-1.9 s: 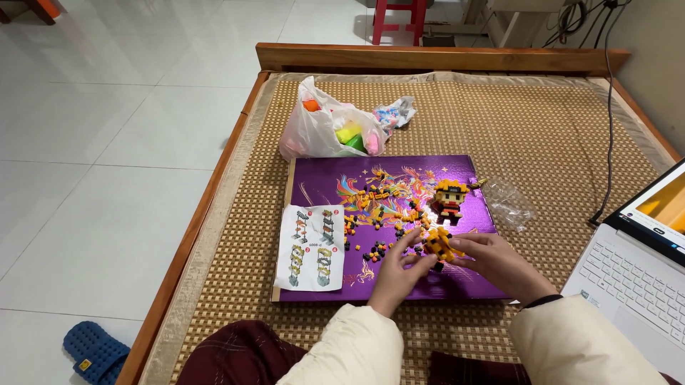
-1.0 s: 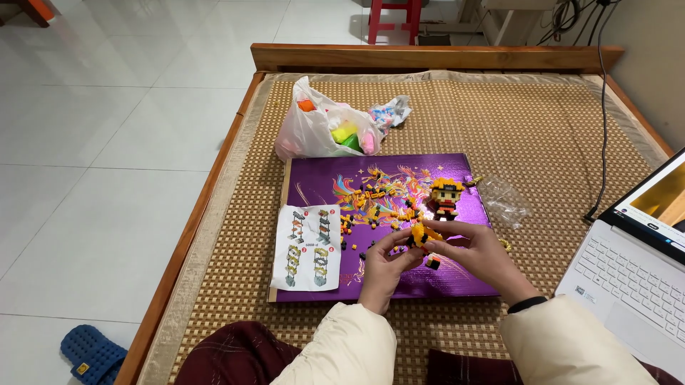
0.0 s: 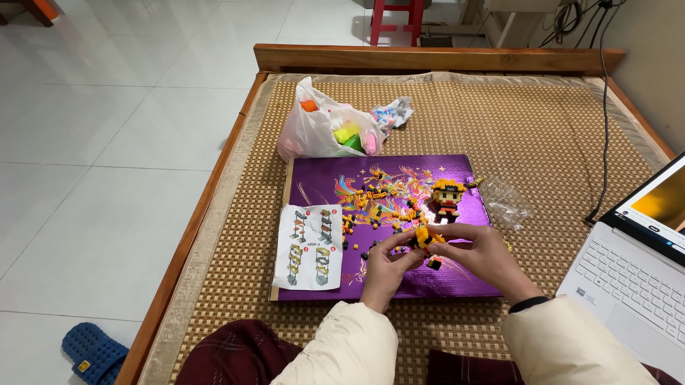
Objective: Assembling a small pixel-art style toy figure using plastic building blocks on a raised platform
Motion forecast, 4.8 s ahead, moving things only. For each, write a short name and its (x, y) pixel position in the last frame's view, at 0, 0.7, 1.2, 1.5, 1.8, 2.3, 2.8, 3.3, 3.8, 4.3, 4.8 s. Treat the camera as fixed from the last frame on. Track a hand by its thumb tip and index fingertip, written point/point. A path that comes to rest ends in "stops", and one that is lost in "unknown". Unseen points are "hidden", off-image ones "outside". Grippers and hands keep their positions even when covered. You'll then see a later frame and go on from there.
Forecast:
partly built yellow and black block figure: (426, 237) (422, 247) (417, 239) (416, 243) (415, 245) (410, 238) (413, 236) stops
left hand: (426, 250)/(416, 229) (410, 233)/(413, 243) (417, 246)/(411, 234) (422, 259)/(414, 231) (421, 263)/(412, 233) (414, 254)/(414, 231) (418, 250)/(414, 231) (416, 244)/(408, 226) (416, 247)/(411, 230) (414, 242)/(407, 224) (420, 246)/(409, 229)
right hand: (430, 248)/(429, 229) (420, 260)/(418, 231) (422, 246)/(418, 232) (423, 251)/(418, 229) (421, 253)/(419, 233) (420, 253)/(418, 237) (424, 243)/(424, 235) stops

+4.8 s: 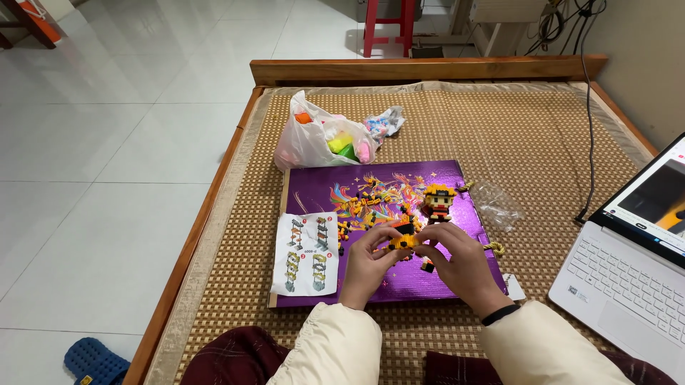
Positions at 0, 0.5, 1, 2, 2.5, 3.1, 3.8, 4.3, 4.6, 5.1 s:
partly built yellow and black block figure: (404, 237) (405, 239) (405, 239) (396, 238) (396, 239) (393, 241) (412, 250) (411, 249) (414, 257) (408, 266)
left hand: (413, 251)/(401, 235) (412, 252)/(398, 237) (412, 252)/(398, 239) (407, 256)/(392, 217) (409, 256)/(395, 221) (397, 252)/(390, 222) (401, 246)/(405, 241) (412, 263)/(403, 258) (412, 271)/(398, 244) (410, 276)/(406, 260)
right hand: (417, 244)/(415, 239) (409, 249)/(410, 231) (408, 249)/(407, 237) (410, 248)/(410, 237) (413, 245)/(410, 241) (406, 254)/(407, 242) (421, 234)/(414, 227) (409, 268)/(416, 238) (415, 271)/(419, 245) (415, 275)/(415, 259)

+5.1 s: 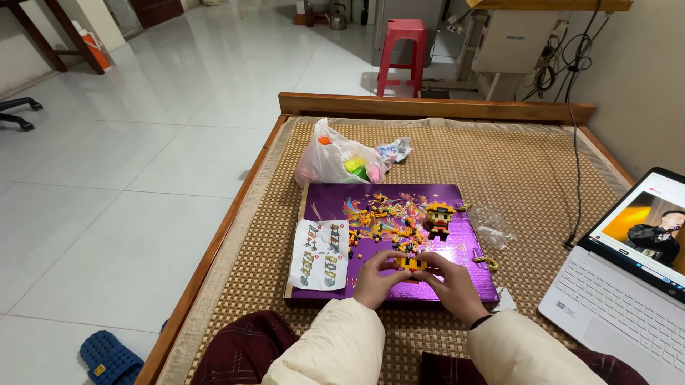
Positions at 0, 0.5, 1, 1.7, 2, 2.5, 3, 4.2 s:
partly built yellow and black block figure: (410, 265) (408, 270) (405, 277) (408, 275) (448, 263) (452, 263) stops
small black and orange block piece: (429, 271) (429, 271) (429, 271) (429, 271) (429, 271) (429, 271) hidden (460, 251)
left hand: (411, 272)/(408, 258) (407, 276)/(408, 260) (401, 286)/(399, 265) (403, 283)/(395, 263) (388, 270)/(384, 262) (352, 260)/(339, 246) (353, 254)/(346, 235) (403, 274)/(354, 241)
right hand: (416, 274)/(416, 260) (410, 278)/(409, 264) (407, 286)/(409, 272) (408, 294)/(403, 261) (456, 274)/(455, 247) (449, 266)/(448, 240) (399, 266)/(422, 243) (459, 250)/(464, 247)

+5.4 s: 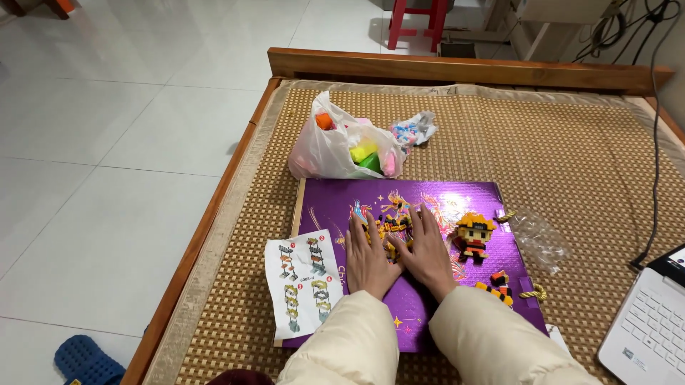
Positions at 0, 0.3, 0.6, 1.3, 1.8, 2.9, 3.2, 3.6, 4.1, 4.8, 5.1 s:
white instruction sheet: (304, 283) (304, 283) (304, 283) (304, 283) (300, 278) (324, 286) stops
bunch of loose yellow and black blocks: (393, 232) (390, 226) (393, 245) (414, 312) (414, 324) stops
left hand: (402, 256)/(368, 214) (400, 246)/(376, 206) (400, 255)/(389, 214) (426, 303)/(395, 259) (278, 275)/(251, 266) (270, 272)/(266, 264) (267, 270)/(263, 264) (284, 263)/(283, 268) (381, 295)/(379, 279) (384, 298)/(378, 287) (387, 297)/(382, 290)
right hand: (387, 238)/(410, 206) (382, 233)/(384, 205) (388, 236)/(385, 224) (432, 278)/(420, 257) (440, 311)/(441, 273) (431, 302)/(433, 287) (431, 301)/(432, 290) (430, 299)/(431, 299) (418, 285)/(418, 276) (407, 273)/(408, 272) (415, 292)/(418, 285)

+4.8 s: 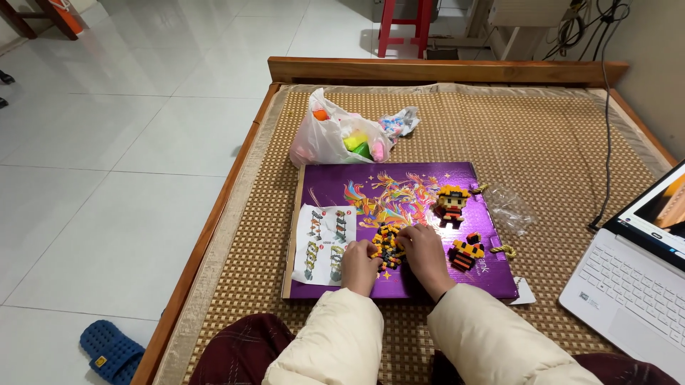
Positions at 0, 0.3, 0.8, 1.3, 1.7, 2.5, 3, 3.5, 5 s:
small yellow block strip: (374, 249) (377, 250) (406, 252) (411, 254) (412, 254) (415, 256) (414, 261) (411, 260) (406, 264)
left hand: (378, 261)/(373, 252) (381, 259)/(376, 253) (405, 259)/(404, 244) (407, 258)/(408, 249) (409, 258)/(410, 249) (413, 257)/(414, 250) (413, 259)/(417, 251) (415, 263)/(417, 257) (411, 266)/(411, 262)
right hand: (398, 238)/(399, 238) (404, 249)/(406, 244) (420, 258)/(416, 253) (415, 254)/(411, 251) (416, 254)/(413, 252) (417, 253)/(415, 252) (415, 258)/(415, 252) (415, 264)/(417, 256) (411, 266)/(409, 261)

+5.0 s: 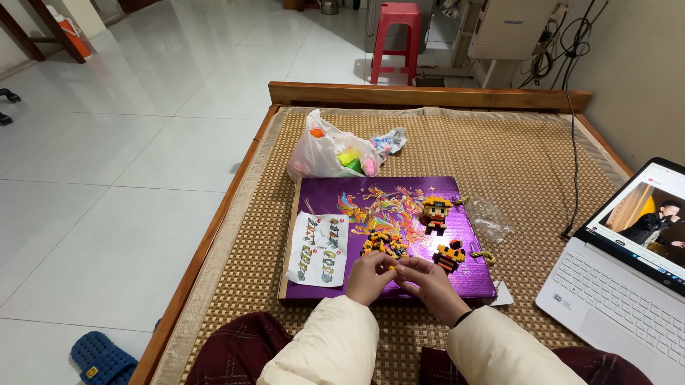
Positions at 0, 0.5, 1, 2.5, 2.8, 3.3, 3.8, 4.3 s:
small yellow block strip: (393, 267) (379, 257) (372, 256) (392, 260) (393, 259) (392, 260) stops
left hand: (398, 269)/(398, 267) (385, 259)/(380, 257) (374, 260)/(372, 255) (397, 263)/(392, 258) (396, 263)/(393, 258) (397, 262)/(392, 258) (399, 264)/(397, 260) (401, 265)/(398, 260)
right hand: (397, 269)/(396, 265) (407, 260)/(406, 269) (395, 259)/(394, 258) (404, 259)/(398, 256) stops

